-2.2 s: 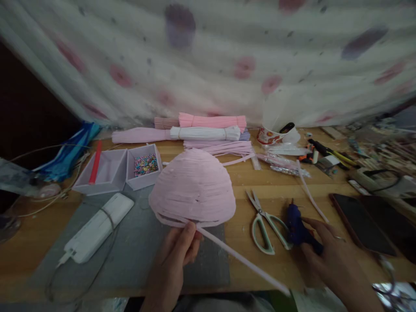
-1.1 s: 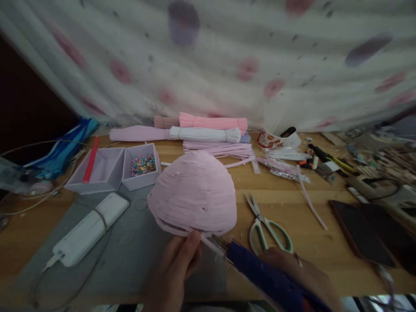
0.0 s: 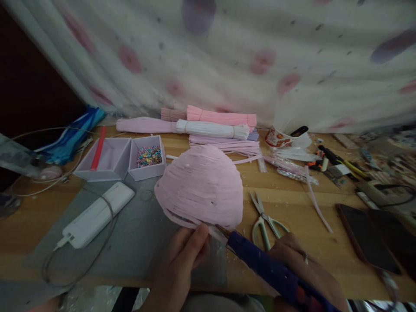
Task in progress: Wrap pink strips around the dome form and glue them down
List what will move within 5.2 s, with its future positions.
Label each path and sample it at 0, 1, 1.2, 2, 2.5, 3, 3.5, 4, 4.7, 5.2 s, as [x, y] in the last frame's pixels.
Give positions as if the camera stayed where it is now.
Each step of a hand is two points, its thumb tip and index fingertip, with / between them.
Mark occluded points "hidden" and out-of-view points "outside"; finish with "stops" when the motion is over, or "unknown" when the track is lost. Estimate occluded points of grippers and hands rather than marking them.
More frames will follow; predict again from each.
pink strip-wrapped dome: [200, 187] [198, 187] [200, 187] [201, 189] [200, 188] [198, 187] [196, 187] [195, 181] [196, 179] [197, 174]
pink pipe-cleaner strip: [218, 235] [252, 264] [237, 258] [225, 230] [229, 226] [227, 222] [220, 223] [218, 217] [220, 213] [220, 207]
left hand: [212, 218]/[203, 248] [202, 220]/[194, 256] [206, 220]/[200, 248] [206, 223]/[202, 248] [199, 222]/[191, 255] [194, 220]/[185, 251] [223, 243]/[199, 269] [214, 237]/[220, 234] [193, 215]/[194, 218] [148, 215]/[156, 249]

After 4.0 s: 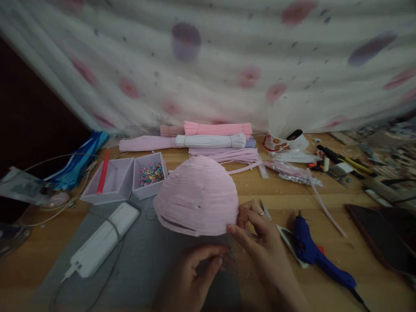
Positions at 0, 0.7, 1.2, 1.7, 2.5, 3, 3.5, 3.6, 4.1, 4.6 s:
pink strip-wrapped dome: [197, 196] [198, 195] [198, 189] [200, 187] [199, 185] [198, 186] [194, 198] stops
pink pipe-cleaner strip: [224, 232] [224, 228] [224, 221] [227, 215] [225, 215] [223, 217] [213, 237] [211, 239] [214, 250] [216, 241]
left hand: [221, 254]/[227, 250] [198, 232]/[199, 236] [153, 237]/[164, 273] [110, 245]/[105, 255] [149, 238]/[151, 225] [165, 244]/[167, 244] [209, 239]/[210, 239] [204, 234]/[211, 238] [198, 236]/[208, 236] [195, 235]/[201, 240]
right hand: [227, 222]/[241, 234] [227, 221]/[242, 234] [227, 216]/[242, 229] [229, 209]/[243, 222] [228, 210]/[243, 222] [227, 212]/[241, 225] [217, 230]/[232, 242] [215, 233]/[231, 246] [217, 258]/[226, 261] [222, 240]/[227, 250]

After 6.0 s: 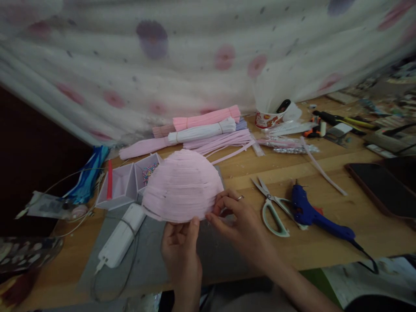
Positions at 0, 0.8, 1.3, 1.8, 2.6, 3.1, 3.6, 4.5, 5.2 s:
pink strip-wrapped dome: [183, 186] [184, 183] [184, 183] [180, 185] [179, 185] [178, 185] [177, 186] [178, 188] [175, 190]
blue hot glue gun: [313, 217] [313, 217] [310, 215] [308, 237] [254, 227] [262, 225] [314, 190] [292, 207] [292, 207]
pink pipe-cleaner strip: [205, 217] [204, 228] [209, 230] [212, 226] [209, 225] [211, 226] [211, 227] [209, 211] [203, 211]
left hand: [195, 213]/[185, 208] [187, 213]/[191, 221] [183, 211]/[176, 218] [178, 211]/[175, 213] [179, 211]/[174, 212] [180, 211]/[173, 211] [178, 212]/[176, 213] [178, 215]/[178, 221] [172, 215]/[174, 215]
right hand: [209, 213]/[215, 219] [213, 230]/[217, 236] [311, 219]/[309, 206] [288, 255]/[272, 240] [236, 240]/[237, 227] [237, 227]/[253, 235] [299, 187]/[315, 192] [213, 207]/[218, 212] [205, 204]/[210, 208]

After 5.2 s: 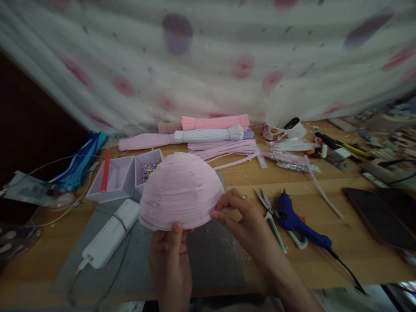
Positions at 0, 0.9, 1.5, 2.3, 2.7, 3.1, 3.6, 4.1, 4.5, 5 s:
pink strip-wrapped dome: [181, 192] [181, 192] [179, 191] [179, 193] [179, 196] [178, 199] [174, 201] [172, 203] [176, 203] [201, 198]
pink pipe-cleaner strip: [209, 218] [205, 221] [204, 219] [203, 223] [201, 229] [200, 228] [199, 225] [198, 226] [199, 230] [215, 234]
left hand: [177, 219]/[178, 219] [176, 220]/[174, 215] [177, 222]/[179, 216] [191, 228]/[180, 217] [193, 228]/[177, 215] [198, 228]/[198, 221] [196, 229]/[194, 217] [193, 225]/[196, 226] [189, 227]/[189, 224] [215, 227]/[212, 217]
right hand: [211, 211]/[216, 216] [209, 211]/[217, 218] [205, 213]/[213, 217] [207, 224]/[213, 227] [205, 230]/[212, 232] [203, 225]/[206, 224] [204, 218]/[205, 217] [204, 220]/[206, 215] [205, 225]/[202, 218] [225, 234]/[223, 220]

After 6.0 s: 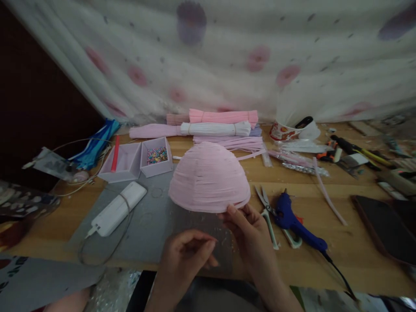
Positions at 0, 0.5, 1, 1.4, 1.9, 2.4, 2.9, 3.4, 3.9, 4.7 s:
pink pipe-cleaner strip: [209, 210] [210, 218] [215, 215] [217, 212] [214, 221] [214, 207] [215, 212] [213, 212] [213, 214] hidden
left hand: [213, 236]/[214, 239] [201, 214]/[211, 213] [204, 215]/[213, 216] [205, 210]/[213, 213] [206, 215]/[210, 220] [207, 209]/[215, 208] [208, 217]/[212, 219] [206, 208]/[206, 212] [210, 210]/[210, 210] unknown
right hand: [225, 205]/[227, 205] [231, 205]/[224, 206] [232, 202]/[224, 201] [230, 207]/[225, 202] [222, 205]/[221, 201] [224, 207]/[221, 202] [225, 205]/[227, 201] [221, 208]/[223, 197] [218, 206]/[223, 202] [236, 224]/[237, 230]

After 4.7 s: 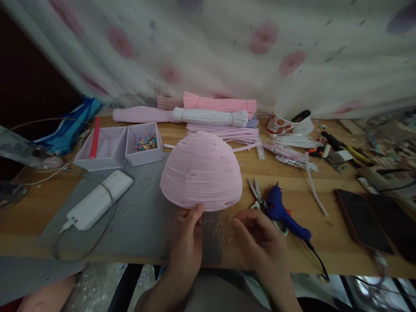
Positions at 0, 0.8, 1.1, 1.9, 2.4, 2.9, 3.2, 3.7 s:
pink strip-wrapped dome: hidden [208, 172] [207, 172] [206, 169] [204, 172] [199, 169] stops
pink pipe-cleaner strip: hidden [217, 210] [217, 208] [219, 211] [214, 227] [199, 229] [197, 229] [200, 225]
right hand: [229, 218]/[231, 223] [232, 210]/[234, 207] [236, 210]/[233, 207] [251, 213]/[247, 219] [231, 202]/[234, 201] [225, 197]/[227, 184] [224, 194]/[227, 183] [245, 198]/[249, 187]

